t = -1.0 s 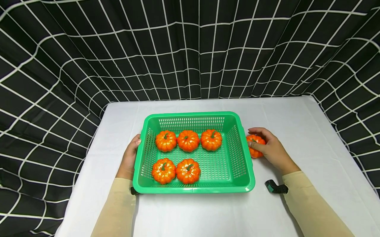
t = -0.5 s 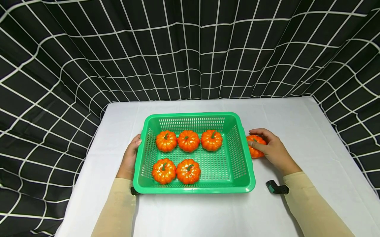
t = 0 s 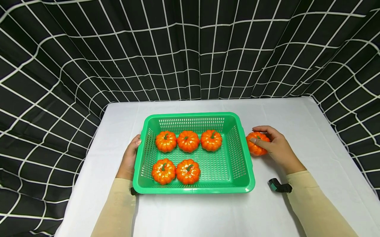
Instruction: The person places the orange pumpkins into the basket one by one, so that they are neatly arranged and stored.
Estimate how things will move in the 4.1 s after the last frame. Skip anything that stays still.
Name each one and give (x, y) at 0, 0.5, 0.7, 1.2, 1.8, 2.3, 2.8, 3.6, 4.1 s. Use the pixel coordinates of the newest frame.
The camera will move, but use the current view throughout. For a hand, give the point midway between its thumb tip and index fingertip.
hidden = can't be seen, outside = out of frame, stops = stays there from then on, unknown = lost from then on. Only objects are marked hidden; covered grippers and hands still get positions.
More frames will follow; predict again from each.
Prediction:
small orange pumpkin: (257, 144) (259, 142) (261, 139) (261, 135) (255, 135) (242, 139) (229, 149) (212, 162) (212, 168)
right hand: (257, 134) (259, 132) (260, 130) (259, 126) (254, 126) (240, 133) (226, 144) (207, 160) (206, 169)

